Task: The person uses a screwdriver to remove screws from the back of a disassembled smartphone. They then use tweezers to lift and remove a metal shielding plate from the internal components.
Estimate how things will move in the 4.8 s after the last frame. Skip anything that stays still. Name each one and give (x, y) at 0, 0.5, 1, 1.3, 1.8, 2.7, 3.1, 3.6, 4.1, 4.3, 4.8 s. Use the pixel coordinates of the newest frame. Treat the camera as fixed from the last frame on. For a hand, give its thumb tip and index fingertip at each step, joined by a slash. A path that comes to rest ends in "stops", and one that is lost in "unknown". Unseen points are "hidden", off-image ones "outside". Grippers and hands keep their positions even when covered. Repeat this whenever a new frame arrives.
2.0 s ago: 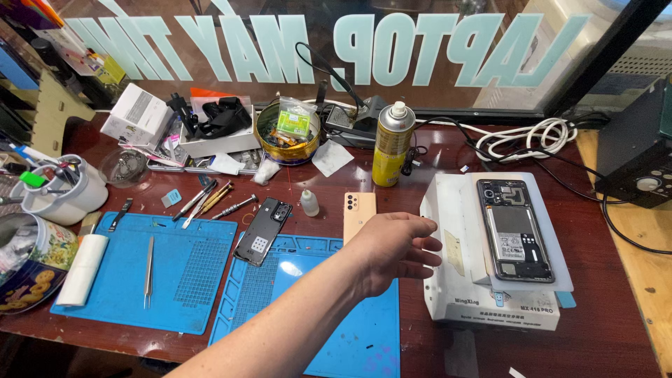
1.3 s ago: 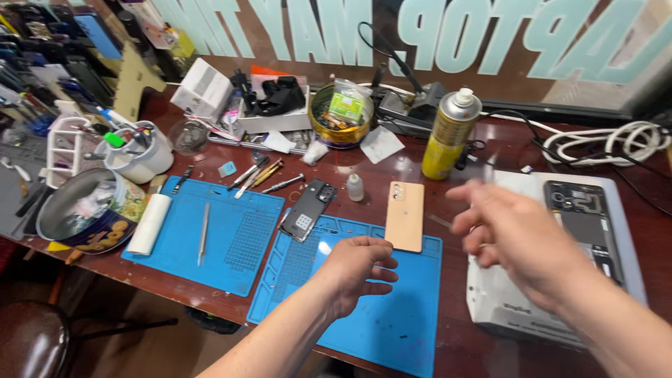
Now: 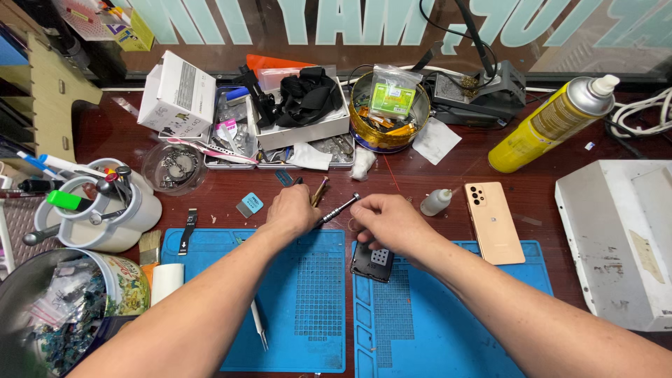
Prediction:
gold precision screwdriver: (318, 192) (347, 177) (350, 180) (379, 181) (562, 257) outside outside outside outside outside outside
dark brass precision screwdriver: hidden (343, 172) (349, 178) (347, 177) (351, 203) (380, 227) stops
left hand: (315, 209)/(309, 203) (349, 192)/(353, 176) (356, 190)/(361, 175) (353, 201)/(351, 188) (343, 217)/(338, 206) outside/(654, 222) outside/(652, 214) outside/(668, 238) (471, 227)/(469, 226) (406, 211)/(404, 211) (418, 193)/(412, 196)
right hand: (353, 210)/(352, 214) (352, 191)/(349, 174) (358, 187)/(354, 171) (382, 190)/(377, 176) (515, 249)/(516, 250) outside outside outside outside outside outside

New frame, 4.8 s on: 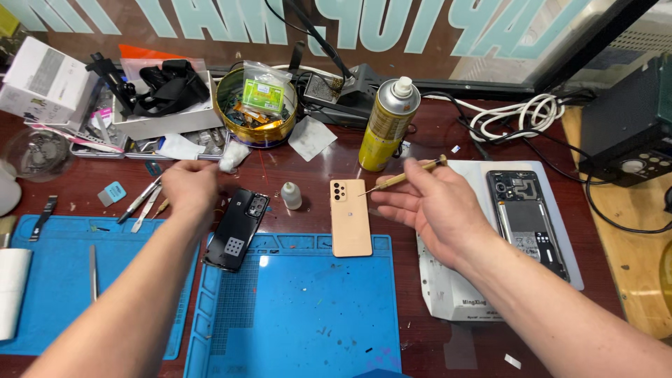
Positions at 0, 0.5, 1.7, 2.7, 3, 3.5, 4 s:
gold precision screwdriver: (405, 176) (476, 176) (603, 206) (656, 229) (629, 218) (603, 224) (621, 215)
left hand: (218, 165)/(216, 168) (448, 190)/(441, 200) (596, 243)/(589, 244) (639, 262)/(635, 281) (608, 248)/(600, 263) (575, 252)/(564, 264) (567, 245)/(558, 252)
right hand: (412, 163)/(397, 172) (466, 179)/(463, 181) outside (652, 239)/(606, 231) (612, 228)/(580, 230) (582, 231)/(561, 237) (619, 213)/(595, 218)

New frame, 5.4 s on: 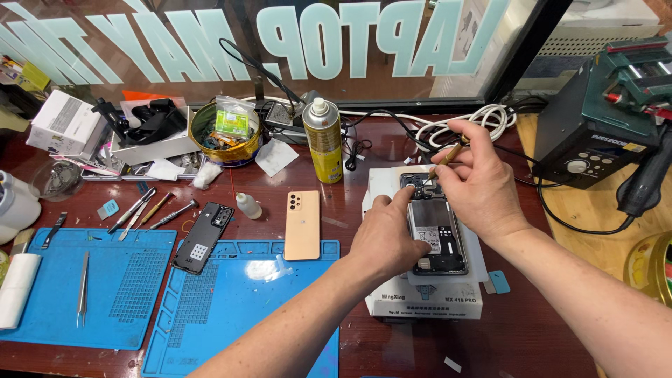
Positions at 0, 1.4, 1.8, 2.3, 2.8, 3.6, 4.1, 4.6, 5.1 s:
gold precision screwdriver: (448, 158) (436, 171) (434, 157) (439, 157) (436, 154) (445, 156) (457, 160) stops
left hand: (427, 253)/(406, 187) (412, 205)/(393, 183) (406, 194)/(397, 181) (405, 188)/(403, 178) (395, 191)/(396, 181) (406, 191)/(406, 179) (394, 191)/(395, 180) (388, 198)/(386, 191) (407, 201)/(393, 191)
right hand: (440, 168)/(451, 127) (432, 164)/(432, 156) (434, 160)/(418, 153) (431, 162)/(422, 152) (430, 160)/(415, 157) (436, 155)/(424, 142) (449, 154)/(440, 140) (448, 157)/(440, 140) (450, 153)/(445, 135)

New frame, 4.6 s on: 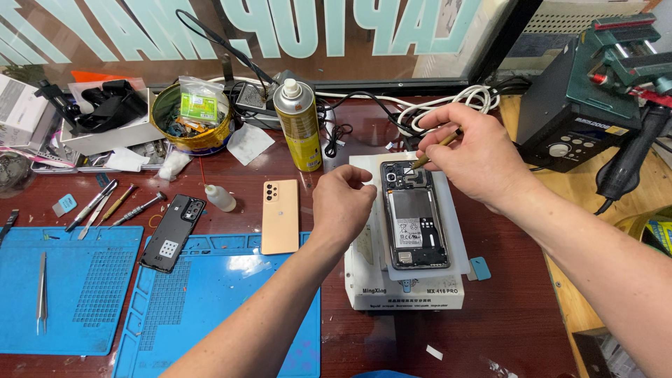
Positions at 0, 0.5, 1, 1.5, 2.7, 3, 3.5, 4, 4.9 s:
gold precision screwdriver: (436, 149) (440, 147) (465, 149) (467, 157) (442, 171) (445, 159) (448, 154) (448, 153) (456, 152)
left hand: (368, 188)/(366, 179) (387, 191)/(374, 180) (359, 173)/(361, 172) (361, 177)/(365, 155) (370, 188)/(368, 182) (388, 204)/(384, 201) (397, 209)/(394, 205) (403, 207)/(399, 201) (407, 216)/(409, 219)
right hand: (429, 144)/(421, 126) (431, 140)/(427, 120) (456, 144)/(454, 124) (459, 152)/(457, 132) (440, 160)/(423, 152) (444, 157)/(424, 150) (438, 155)/(425, 150) (434, 163)/(419, 151) (430, 165)/(418, 155)

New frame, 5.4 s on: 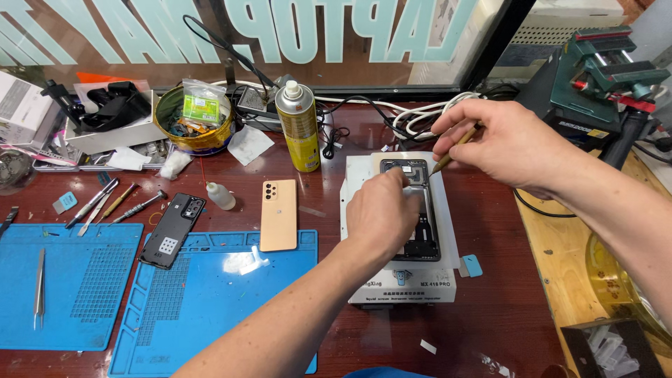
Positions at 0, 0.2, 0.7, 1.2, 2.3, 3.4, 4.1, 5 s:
gold precision screwdriver: (455, 149) (456, 150) (425, 140) (424, 140) (413, 141) (406, 140) (407, 139) (416, 133)
left hand: (412, 200)/(404, 194) (407, 189)/(406, 191) (345, 174)/(345, 172) (354, 176)/(356, 175) (375, 189)/(368, 181) (391, 209)/(371, 205) (392, 210)/(372, 207) (385, 175)/(379, 163)
right hand: (451, 151)/(436, 138) (450, 147)/(439, 133) (427, 136)/(416, 121) (422, 134)/(412, 120) (407, 140)/(401, 126) (398, 135)/(382, 134) (404, 134)/(383, 124) (411, 130)/(395, 122)

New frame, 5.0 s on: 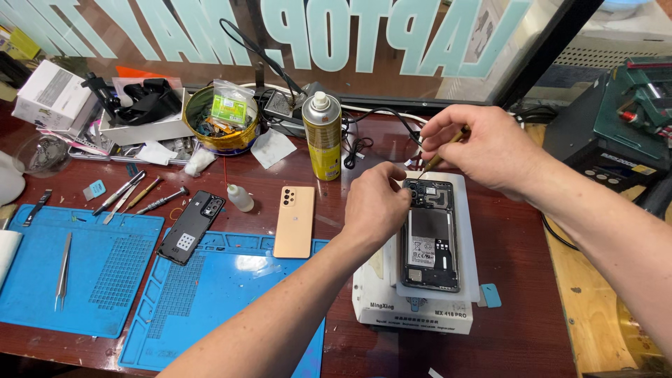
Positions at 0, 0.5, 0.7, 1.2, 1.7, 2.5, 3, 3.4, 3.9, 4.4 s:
left hand: (406, 191)/(400, 177) (408, 190)/(396, 180) (402, 182)/(398, 182) (371, 188)/(371, 185) (381, 192)/(379, 190) (374, 196)/(386, 180) (376, 184)/(375, 168) (388, 186)/(384, 170) (398, 186)/(393, 170) (400, 185)/(395, 170)
right hand: (438, 148)/(422, 138) (439, 143)/(427, 135) (432, 142)/(423, 133) (435, 144)/(426, 133) (435, 146)/(423, 136) (405, 152)/(389, 149) (416, 151)/(393, 145) (412, 152)/(399, 141) (415, 145)/(401, 136) (418, 158)/(399, 145)

